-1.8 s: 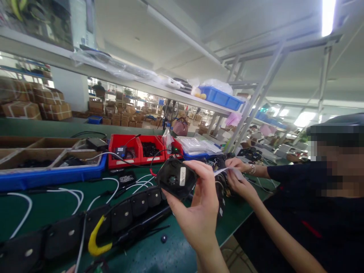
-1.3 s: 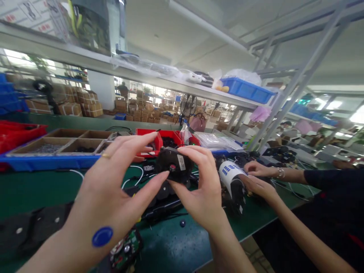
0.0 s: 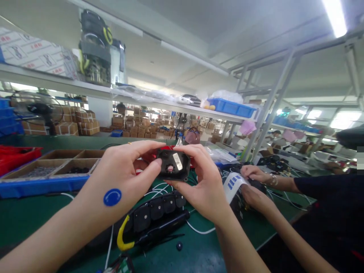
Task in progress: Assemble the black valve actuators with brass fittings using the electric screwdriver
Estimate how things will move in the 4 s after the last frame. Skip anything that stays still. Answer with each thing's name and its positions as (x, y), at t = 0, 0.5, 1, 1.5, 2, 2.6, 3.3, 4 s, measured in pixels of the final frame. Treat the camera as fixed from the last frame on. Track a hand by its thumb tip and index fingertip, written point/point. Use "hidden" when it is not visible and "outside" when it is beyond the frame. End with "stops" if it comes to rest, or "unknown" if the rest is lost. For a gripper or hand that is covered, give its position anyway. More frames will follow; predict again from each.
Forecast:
black actuator cover with white label: (172, 165) (172, 201) (192, 166) (179, 170) (182, 163) (185, 154) (175, 154) (173, 157)
right hand: (166, 175)/(172, 153) (181, 204)/(180, 185) (187, 177)/(198, 155) (181, 180)/(177, 161) (175, 173)/(179, 153) (181, 162)/(183, 157) (207, 159)/(197, 164) (172, 173)/(166, 174)

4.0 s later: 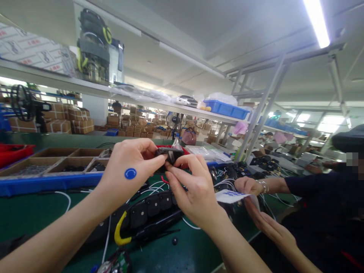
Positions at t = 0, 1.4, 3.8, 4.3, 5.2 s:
black actuator cover with white label: (170, 155) (170, 204) hidden hidden outside
left hand: (165, 156)/(155, 166) (166, 200)/(155, 207) unknown
right hand: (169, 170)/(164, 170) outside (210, 159)/(210, 163) (207, 171)/(208, 168) outside

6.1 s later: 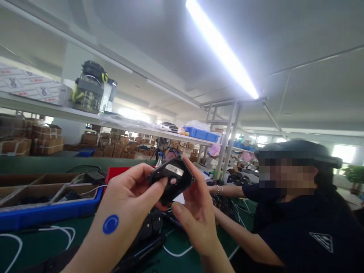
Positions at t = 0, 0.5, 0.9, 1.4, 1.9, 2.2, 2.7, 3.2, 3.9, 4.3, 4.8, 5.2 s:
black actuator cover with white label: (172, 179) (138, 222) (142, 241) outside outside outside outside outside outside outside outside outside
left hand: (173, 181)/(165, 182) (139, 221)/(139, 225) (95, 261)/outside outside outside outside outside outside outside outside outside outside
right hand: (169, 207)/(186, 161) (123, 265)/(145, 204) (128, 265)/(147, 222) outside/(134, 256) outside outside outside outside outside outside outside outside

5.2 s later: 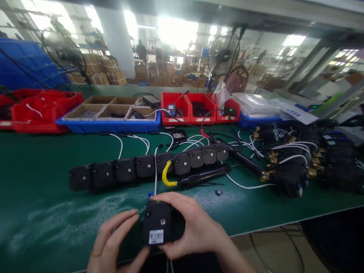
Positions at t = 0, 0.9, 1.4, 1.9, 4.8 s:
black actuator cover with white label: (157, 224) (131, 201) (133, 204) hidden hidden
black actuator body with brass fitting: (155, 230) (138, 215) (143, 213) (151, 225) hidden
left hand: (141, 233)/(142, 218) (134, 225)/(129, 197) (137, 208)/(123, 183) (154, 231)/(149, 223) unknown
right hand: (162, 248)/(150, 202) (187, 203)/(183, 199) (192, 217)/(183, 217) (159, 225)/(167, 221) (199, 215)/(200, 223)

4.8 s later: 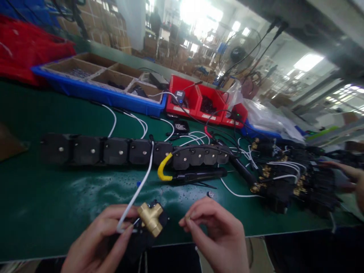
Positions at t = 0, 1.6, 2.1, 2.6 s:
black actuator body with brass fitting: hidden (145, 219) (143, 220) (131, 218)
right hand: (190, 217)/(191, 227) (175, 203)/(158, 195) (179, 204)/(168, 206) (196, 212)/(185, 217)

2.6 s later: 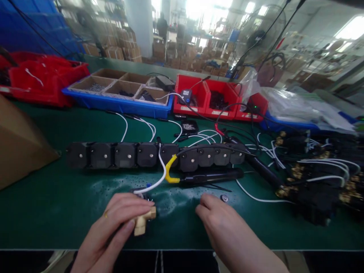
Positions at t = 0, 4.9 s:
right hand: (209, 216)/(197, 220) (91, 99)/(94, 95)

